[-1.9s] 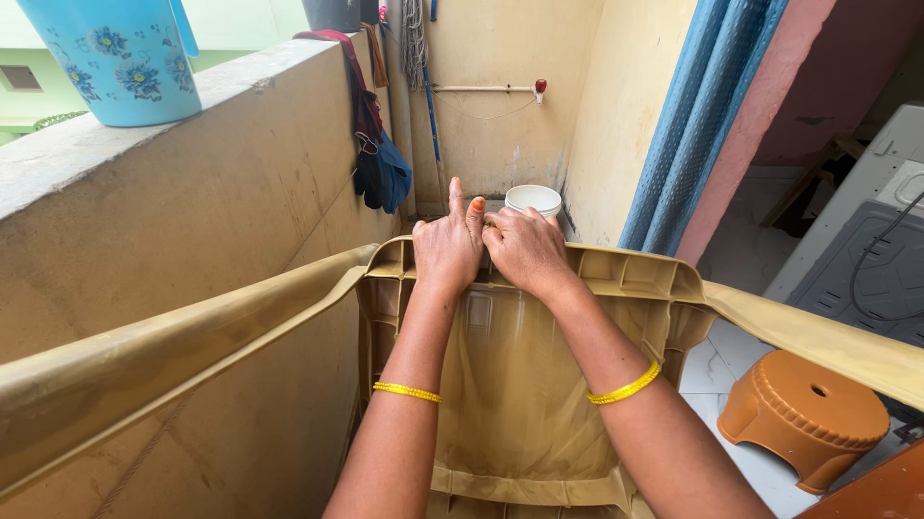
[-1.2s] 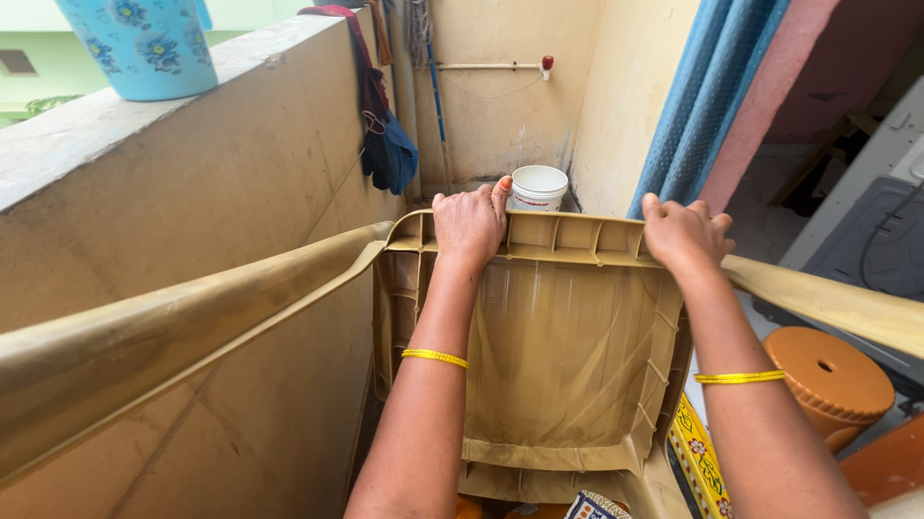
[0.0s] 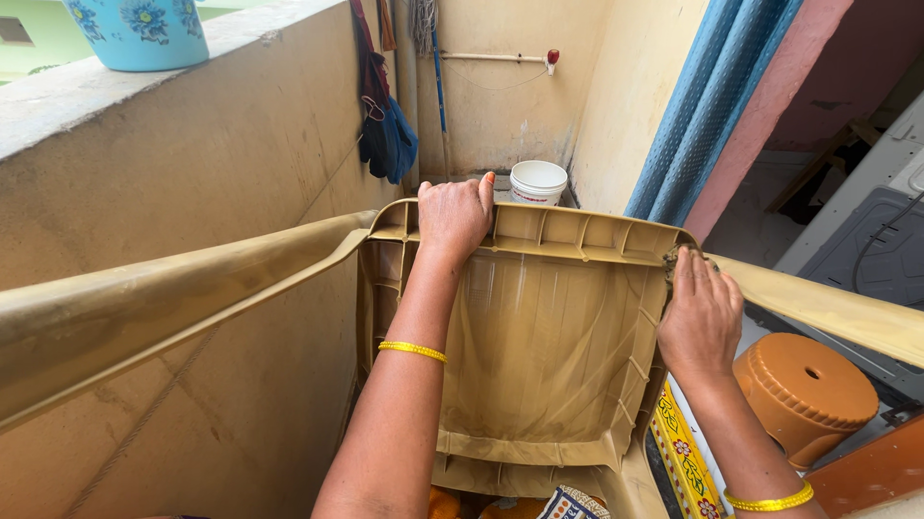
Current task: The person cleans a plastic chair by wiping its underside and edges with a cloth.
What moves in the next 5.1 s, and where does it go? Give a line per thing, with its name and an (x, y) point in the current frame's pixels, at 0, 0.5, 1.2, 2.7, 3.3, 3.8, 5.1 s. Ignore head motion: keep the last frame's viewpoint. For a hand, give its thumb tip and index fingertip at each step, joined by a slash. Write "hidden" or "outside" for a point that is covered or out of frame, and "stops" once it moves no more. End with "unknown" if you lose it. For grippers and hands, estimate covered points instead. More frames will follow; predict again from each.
yellow and black patterned cloth: (674, 259) (677, 246) (693, 253) (648, 235) (611, 245) (606, 241) (570, 241)
right hand: (683, 285)/(686, 247) (686, 245)/(693, 245) (701, 277)/(676, 251) (649, 263)/(638, 241) (629, 255)/(616, 230) (615, 254)/(600, 239) (555, 206)/(560, 206)

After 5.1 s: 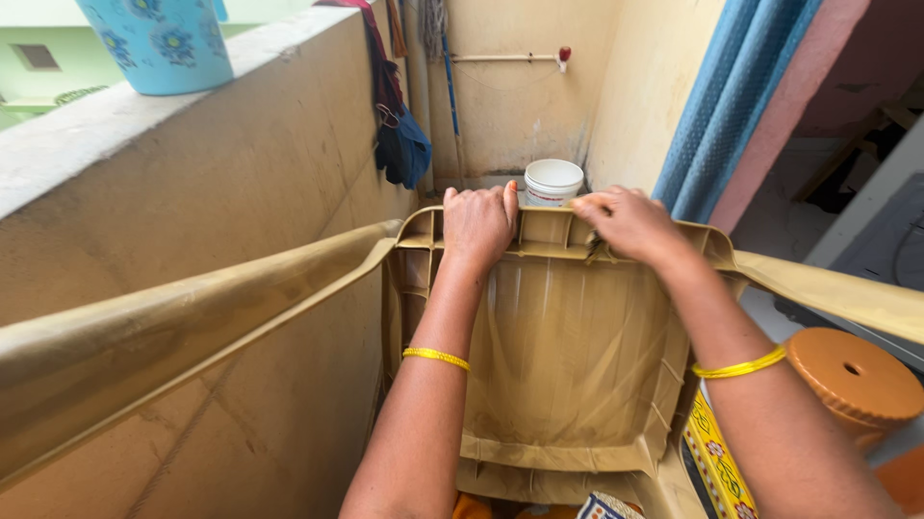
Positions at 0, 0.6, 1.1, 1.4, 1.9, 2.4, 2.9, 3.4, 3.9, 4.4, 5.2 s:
yellow and black patterned cloth: (595, 239) (726, 236) (619, 259) (488, 328) (613, 286) (615, 262) (614, 216) (720, 284) (710, 267) (713, 273) (664, 261)
right hand: (579, 205)/(583, 204) (713, 260)/(731, 246) (601, 301)/(616, 271) (459, 392)/(445, 349) (607, 300)/(637, 274) (627, 279)/(632, 253) (622, 217)/(632, 207) (739, 252)/(735, 247) (715, 271)/(724, 245) (712, 274)/(707, 244) (673, 270)/(673, 233)

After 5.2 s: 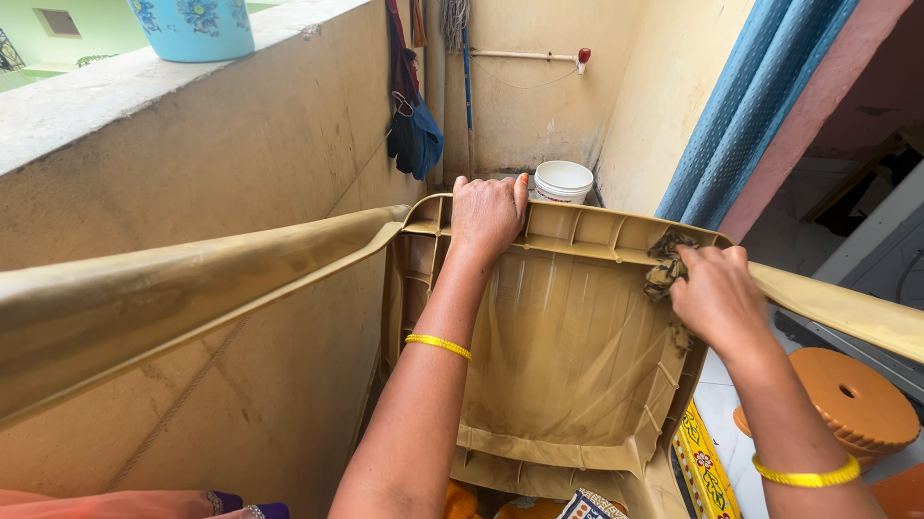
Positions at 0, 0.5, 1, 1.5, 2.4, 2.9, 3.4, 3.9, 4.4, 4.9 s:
tan plastic chair: (549, 336) (550, 344) (554, 346) (547, 340) (555, 338) (547, 347) (550, 351) (564, 350) (565, 348) (555, 348)
yellow and black patterned cloth: (668, 267) (618, 269) (551, 280) (583, 285) (610, 441) (496, 359) (556, 217) (557, 236) (553, 240) (470, 189)
left hand: (522, 176)/(510, 206) (523, 180)/(510, 206) (526, 179)/(512, 207) (523, 180)/(510, 208) (527, 179)/(513, 207) (526, 185)/(509, 213) (535, 185)/(515, 211) (551, 196)/(525, 212) (544, 230)/(529, 217) (413, 158)/(420, 162)
right hand: (676, 276)/(678, 240) (626, 271)/(614, 236) (561, 321)/(542, 292) (584, 308)/(605, 279) (578, 459)/(589, 474) (495, 368)/(504, 361) (541, 246)/(549, 184) (557, 237)/(564, 201) (556, 233)/(566, 196) (553, 239)/(566, 179)

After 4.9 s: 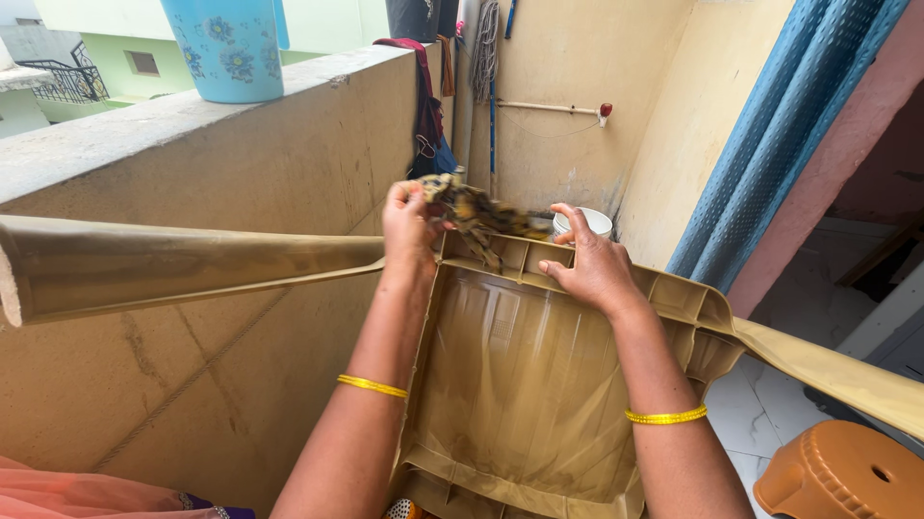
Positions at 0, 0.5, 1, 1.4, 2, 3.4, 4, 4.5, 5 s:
yellow and black patterned cloth: (469, 213) (434, 199) (459, 246) (437, 246) (463, 248) (516, 248) (546, 273) (447, 236) (447, 238)
left hand: (419, 183)/(426, 187) (403, 184)/(404, 183) (472, 265)/(478, 242) (488, 252)/(473, 247) (458, 260)/(451, 253) (530, 265)/(517, 251) (541, 290)/(532, 282) (444, 252)/(440, 243) (463, 254)/(444, 259)
right hand: (542, 264)/(557, 211) (555, 253)/(560, 239) (555, 255)/(560, 239) (552, 258)/(557, 239) (558, 258)/(561, 242) (568, 250)/(568, 230) (566, 253)/(566, 237) stops

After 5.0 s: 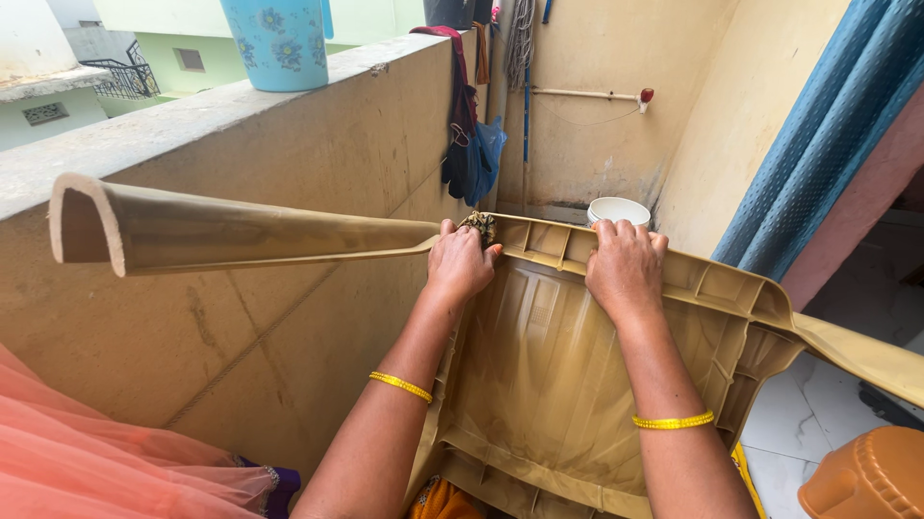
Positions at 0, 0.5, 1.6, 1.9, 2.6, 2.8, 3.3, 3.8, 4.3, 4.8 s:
yellow and black patterned cloth: (478, 228) (467, 217) (593, 230) (575, 239) (653, 230) (665, 238) (793, 308) (674, 260) (770, 287) (751, 311)
left hand: (493, 244)/(474, 248) (486, 223)/(475, 224) (591, 199)/(577, 184) (556, 174)/(542, 191) (543, 198)/(523, 229) stops
right hand: (600, 248)/(600, 230) (599, 252)/(603, 232) (587, 228)/(605, 230) (594, 223)/(609, 226) (545, 217)/(546, 217) (560, 216)/(562, 214) (701, 237)/(700, 247) (592, 220)/(589, 225) (752, 311)/(782, 288) (750, 340)/(752, 302)

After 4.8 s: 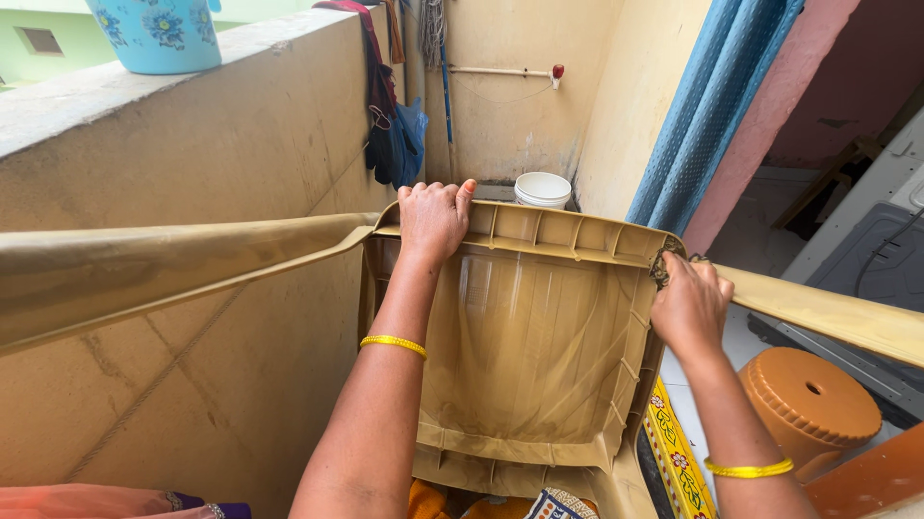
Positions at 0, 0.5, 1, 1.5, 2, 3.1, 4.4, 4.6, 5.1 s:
tan plastic chair: (517, 339) (514, 339) (519, 334) (519, 342) (513, 338) (514, 337) (517, 335) (511, 330) (502, 315)
yellow and black patterned cloth: (667, 262) (665, 304) (680, 283) (625, 248) (613, 277) (501, 235) (462, 287) (560, 282) (532, 347)
right hand: (669, 289)/(667, 254) (679, 266)/(672, 270) (698, 275)/(683, 253) (618, 257)/(632, 250) (609, 241)/(619, 232) (501, 243)/(501, 230) (466, 327)/(457, 289) (544, 306)/(554, 271) (509, 371)/(533, 338)

